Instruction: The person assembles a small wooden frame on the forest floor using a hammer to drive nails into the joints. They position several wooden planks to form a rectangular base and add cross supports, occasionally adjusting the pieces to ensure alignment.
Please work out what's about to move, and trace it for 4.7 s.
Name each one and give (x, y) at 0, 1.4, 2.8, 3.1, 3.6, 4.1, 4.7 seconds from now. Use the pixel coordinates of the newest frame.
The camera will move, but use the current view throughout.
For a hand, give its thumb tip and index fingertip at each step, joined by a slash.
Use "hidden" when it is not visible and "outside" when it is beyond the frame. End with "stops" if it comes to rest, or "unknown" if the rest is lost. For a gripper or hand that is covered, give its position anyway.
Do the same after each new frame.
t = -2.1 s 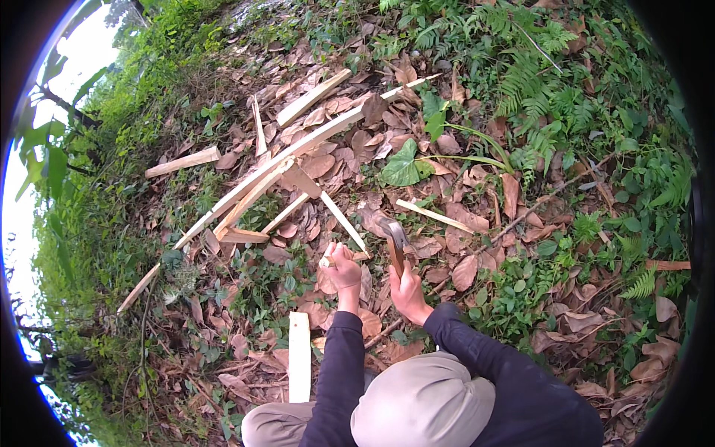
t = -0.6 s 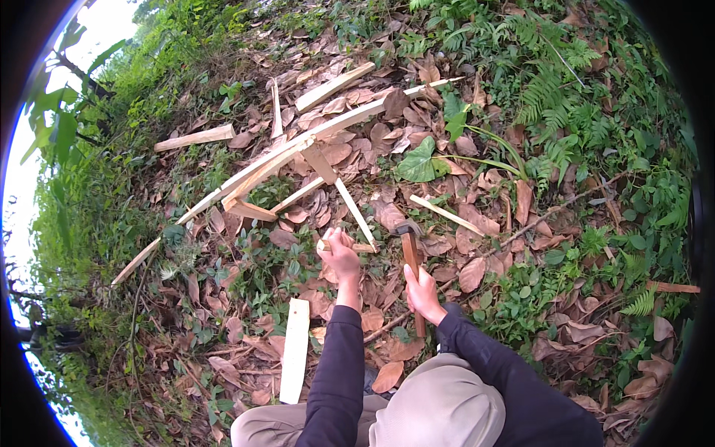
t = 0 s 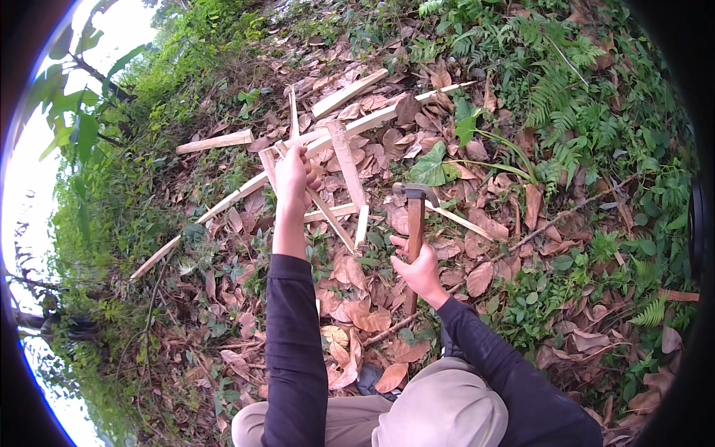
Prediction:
claw hammer with wooden handle: (416, 229) (396, 202) (469, 215) (536, 210) (522, 207) (431, 225) (408, 186)
small nailed wooden frame: (324, 190) (327, 183) (362, 201) (367, 220) (377, 236) (382, 266) (379, 263)
left hand: (300, 147)/(305, 155) (353, 156)/(365, 170) (354, 206)/(356, 219) (311, 198)/(307, 203) (319, 206)/(320, 206) (348, 196)/(352, 203) (364, 194)/(355, 195)
right hand: (393, 257)/(399, 239) (374, 223)/(386, 216) (447, 233)/(455, 239) (500, 231)/(513, 240) (500, 237)/(506, 243) (437, 254)/(447, 246) (423, 221)/(440, 209)

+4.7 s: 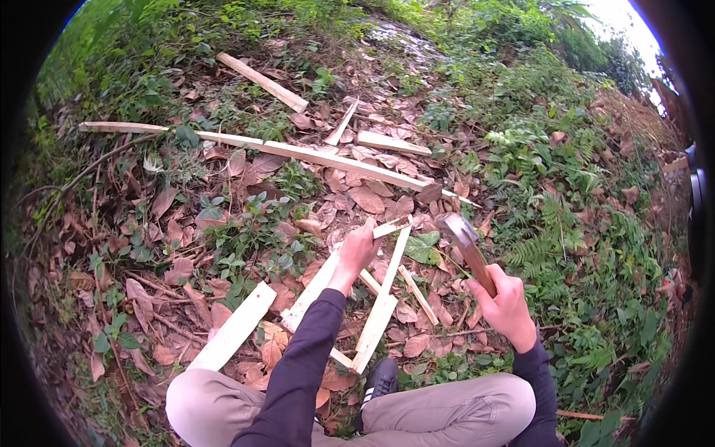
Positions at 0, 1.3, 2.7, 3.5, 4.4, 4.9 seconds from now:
claw hammer with wooden handle: (474, 257) (460, 279) (458, 300) (453, 284) (449, 267) (443, 255)
small nailed wooden frame: (355, 293) (358, 256) (381, 276) (377, 263) (370, 259) (367, 257)
left hand: (382, 233)/(373, 228) (394, 230)/(383, 225) (435, 256)/(407, 256) (433, 238)/(402, 242) (420, 224)/(399, 229) (419, 227)/(397, 233)
right hand: (471, 282)/(483, 281) (456, 295)/(458, 297) (451, 310)/(446, 313) (453, 300)/(458, 298) (451, 287)/(457, 285) (446, 277)/(453, 271)

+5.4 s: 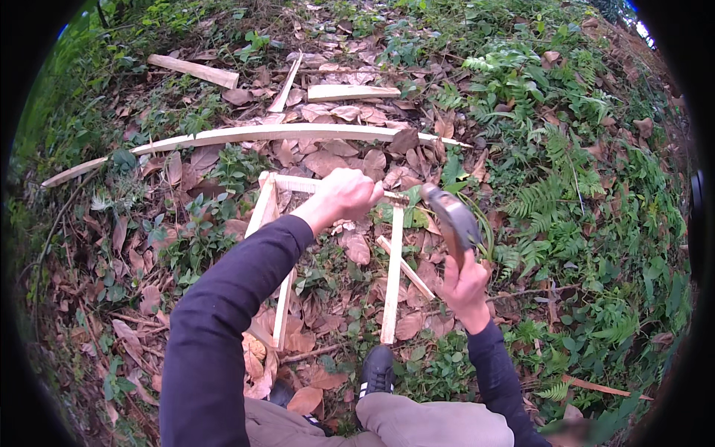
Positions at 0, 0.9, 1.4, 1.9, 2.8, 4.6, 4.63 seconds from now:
claw hammer with wooden handle: (455, 237) (453, 246) (413, 190) (402, 139) (341, 126) (359, 139) (359, 140)
small nailed wooden frame: (326, 240) (322, 242) (308, 248) (299, 227) (262, 165) (271, 156) (272, 157)
left hand: (379, 185)/(356, 196) (372, 187)/(347, 201) (370, 192)/(353, 197) (237, 206)/(267, 238) (236, 120)/(238, 142) (363, 151)/(354, 157) (363, 151)/(354, 157)
right hand: (443, 255)/(451, 245) (440, 258)/(449, 246) (386, 211)/(399, 190) (378, 167)/(383, 158) (328, 144)/(335, 143) (363, 150)/(371, 151) (363, 150)/(371, 151)

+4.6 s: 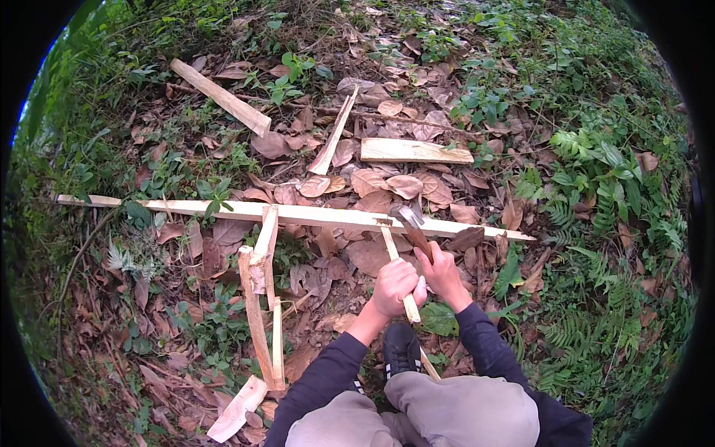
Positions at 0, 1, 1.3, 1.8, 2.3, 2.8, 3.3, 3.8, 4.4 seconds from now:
claw hammer with wooden handle: (416, 234) (426, 220) (411, 228) (427, 180) (454, 152) (422, 207) (426, 210) (445, 171) (414, 215)
right hand: (418, 251)/(427, 251) (428, 236)/(436, 241) (419, 237)/(424, 240) (433, 192)/(441, 212) (445, 169)/(451, 196) (424, 213)/(432, 229) (427, 214)/(434, 231) (442, 187)/(446, 209) (417, 212)/(432, 223)

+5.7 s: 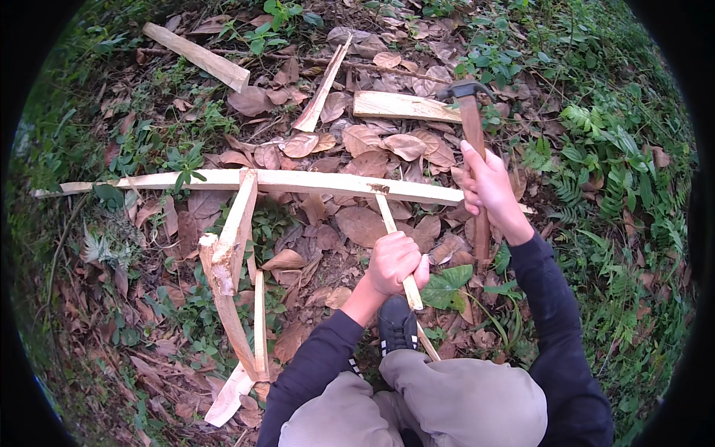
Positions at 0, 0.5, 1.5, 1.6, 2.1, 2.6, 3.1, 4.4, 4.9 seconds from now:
claw hammer with wooden handle: (474, 134) (470, 166) (474, 130) (452, 171) (438, 186) (431, 188) (408, 195) (432, 189) (447, 184)
small nailed wooden frame: (286, 240) (293, 236) (287, 239) (291, 237) (292, 234) (285, 235) (284, 230) (296, 234) (263, 235)
left hand: (423, 259)/(409, 267) (425, 261)/(413, 268) (425, 258)/(411, 266) (428, 259)/(414, 267) (424, 259)/(410, 267) (423, 252)/(408, 261) (363, 316)/(363, 291) (271, 312)/(223, 275) (186, 365)/(215, 291)
right hand: (464, 150)/(468, 171) (452, 176)/(456, 196) (456, 156)/(459, 174) (442, 188)/(445, 201) (437, 198)/(440, 204) (415, 206)/(417, 217) (386, 214)/(387, 211) (400, 213)/(405, 208) (398, 232)/(427, 222)

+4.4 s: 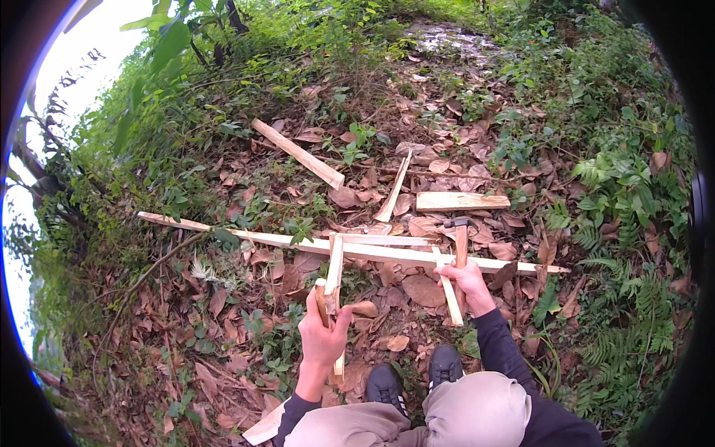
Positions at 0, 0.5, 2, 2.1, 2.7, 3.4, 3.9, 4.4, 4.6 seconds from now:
claw hammer with wooden handle: (461, 253) (463, 241) (468, 268) (468, 268) (468, 274) (471, 255) (481, 245) stops
small nailed wooden frame: (369, 274) (347, 275) (347, 313) (347, 314) (345, 312) (344, 297) (348, 293) (342, 299) (337, 311)
left hand: (347, 307)/(320, 286) (272, 340)/(307, 305) (277, 324)/(317, 319) (278, 327)/(317, 322) (277, 323)/(317, 317) (274, 300)/(313, 301) (287, 290)/(321, 295) (293, 302)/(313, 284) (290, 307)/(305, 293)
right hand: (440, 271)/(444, 268) (434, 276)/(453, 268) (445, 303)/(453, 288) (446, 305)/(452, 289) (448, 304)/(466, 301) (448, 288)/(462, 283) (454, 271)/(471, 272) (454, 280)/(473, 274) (456, 290)/(476, 278)

